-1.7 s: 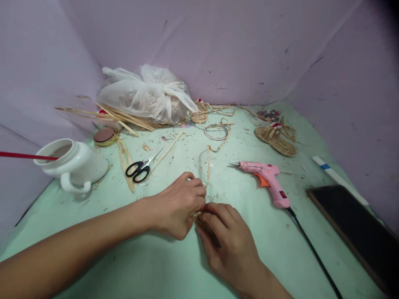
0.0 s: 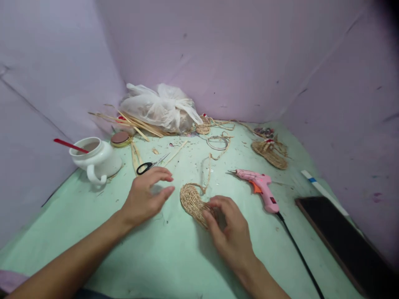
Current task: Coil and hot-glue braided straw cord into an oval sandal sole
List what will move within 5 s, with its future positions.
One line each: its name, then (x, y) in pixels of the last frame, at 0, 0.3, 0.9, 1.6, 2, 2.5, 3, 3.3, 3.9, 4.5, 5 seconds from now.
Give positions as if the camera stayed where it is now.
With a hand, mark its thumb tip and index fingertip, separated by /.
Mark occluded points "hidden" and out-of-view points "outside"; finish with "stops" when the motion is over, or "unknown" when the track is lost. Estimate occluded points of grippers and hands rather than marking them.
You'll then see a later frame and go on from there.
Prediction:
coiled straw sandal sole: (196, 207) (194, 204) (198, 203) (189, 206) (180, 207) (179, 206) (180, 206) (181, 208) (181, 202) stops
braided straw cord: (211, 161) (211, 161) (211, 161) (211, 161) (218, 141) (236, 123) (235, 49) (217, 144) (220, 148) (221, 147) (224, 68)
left hand: (173, 189)/(175, 186) (173, 195)/(180, 196) (189, 198)/(189, 195) (187, 200)/(188, 201) (177, 197)/(181, 199) (180, 195)/(183, 199) (180, 197)/(184, 199) (183, 197)/(187, 200) (183, 192)/(186, 198) (183, 191)/(184, 199) (183, 191)/(180, 199)
right hand: (211, 210)/(209, 206) (204, 209)/(207, 208) (200, 208)/(207, 206) unknown

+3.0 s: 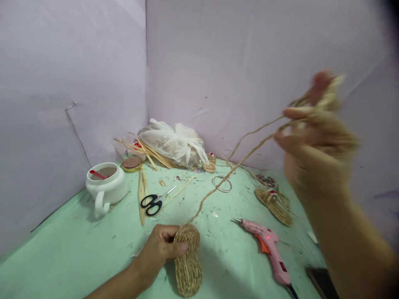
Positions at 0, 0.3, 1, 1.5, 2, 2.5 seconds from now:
coiled straw sandal sole: (188, 260) (188, 262) (188, 253) (188, 253) (188, 255) (194, 254)
braided straw cord: (262, 143) (226, 188) (225, 189) (227, 189) (237, 127) (215, 182)
left hand: (191, 248)/(192, 250) (193, 248)/(193, 250) (194, 241)/(192, 248) (192, 240)/(190, 248) (193, 239)/(186, 248) (196, 244)/(195, 247)
right hand: (272, 136)/(284, 117) (241, 168)/(241, 167) (235, 184)/(237, 183) (233, 180)/(235, 179) (241, 160)/(247, 155) (268, 258)/(273, 264)

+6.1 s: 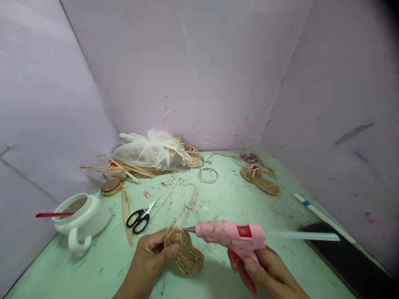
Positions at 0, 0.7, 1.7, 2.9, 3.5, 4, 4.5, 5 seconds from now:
left hand: (182, 246)/(185, 245) (178, 240)/(180, 242) (177, 237)/(178, 241) (174, 234)/(174, 239) (173, 234)/(175, 237) (172, 234)/(173, 238) (174, 234)/(174, 237) (171, 232)/(171, 237)
right hand: (244, 255)/(233, 272) (241, 254)/(234, 273) (240, 254)/(228, 266) (238, 255)/(230, 266) (238, 255)/(231, 268) (241, 257)/(236, 276) (241, 259)/(238, 278) (244, 256)/(244, 277)

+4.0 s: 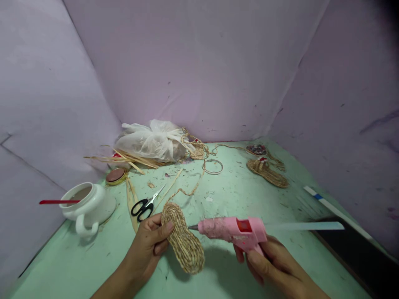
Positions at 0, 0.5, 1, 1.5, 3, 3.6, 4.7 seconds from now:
coiled straw sandal sole: (183, 238) (183, 239) (182, 238) (183, 240) (186, 255) (187, 255) (189, 257)
braided straw cord: (202, 174) (202, 174) (202, 174) (202, 174) (188, 179) (195, 176) (207, 180)
pink hot glue gun: (237, 232) (236, 233) (239, 233) (241, 230) (253, 201) stops
left hand: (175, 224)/(176, 227) (177, 223)/(177, 226) (174, 222)/(174, 226) (177, 224)/(177, 227) (183, 237)/(181, 262) (182, 235)/(184, 255) (181, 232)/(183, 246)
right hand: (247, 249)/(240, 266) (247, 250)/(243, 268) (250, 248)/(248, 268) (254, 242)/(243, 259) (204, 222)/(194, 229) (208, 230)/(192, 232) (209, 237)/(201, 241)

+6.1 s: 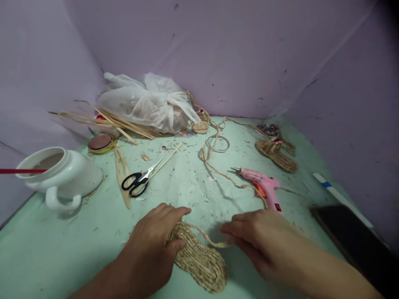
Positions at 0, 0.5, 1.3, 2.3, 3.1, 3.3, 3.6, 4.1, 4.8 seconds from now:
coiled straw sandal sole: (198, 258) (198, 259) (200, 258) (202, 264) (204, 268) (206, 268) (206, 268) (204, 267) (211, 270)
braided straw cord: (234, 183) (238, 188) (238, 185) (239, 188) (242, 190) (242, 190) (242, 190) (240, 190) (242, 196)
left hand: (175, 237)/(188, 214) (176, 237)/(190, 219) (178, 237)/(189, 226) (177, 250)/(198, 234) (180, 261)/(198, 249) (185, 259)/(199, 250) (187, 262)/(202, 252) (185, 265)/(201, 252) (200, 279)/(205, 269)
right hand: (235, 237)/(233, 249) (237, 239)/(227, 247) (225, 237)/(210, 234) (225, 257)/(199, 243) (222, 255)/(203, 253) (226, 256)/(209, 256) (225, 261)/(208, 263) (212, 289)/(206, 259) (213, 288)/(216, 260)

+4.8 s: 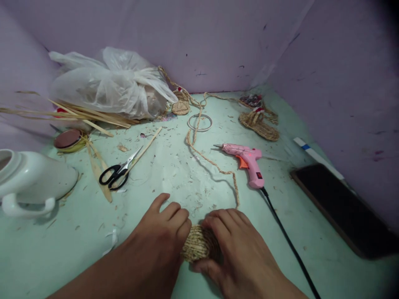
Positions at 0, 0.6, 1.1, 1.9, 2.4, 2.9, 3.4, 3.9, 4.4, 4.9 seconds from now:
coiled straw sandal sole: (195, 243) (197, 244) (194, 246) (192, 235) (186, 242) (185, 243) (188, 239) (174, 244) (183, 251) (184, 255)
braided straw cord: (221, 171) (224, 169) (225, 174) (220, 175) (221, 169) (213, 166) stops
left hand: (184, 254)/(190, 244) (184, 251)/(189, 244) (186, 259)/(188, 247) (185, 255)/(188, 254) (180, 256)/(184, 249) (179, 243)/(180, 250) (182, 242)/(180, 250) (175, 216)/(181, 215) (149, 215)/(152, 218) (162, 223)/(163, 204)
right hand: (199, 258)/(200, 234) (224, 225)/(206, 230) (201, 260)/(197, 237) (199, 255)/(186, 244) (192, 260)/(183, 243) (190, 259)/(182, 253) (191, 257)/(185, 256) (192, 262)/(179, 260) (218, 254)/(215, 236) (198, 271)/(193, 234)

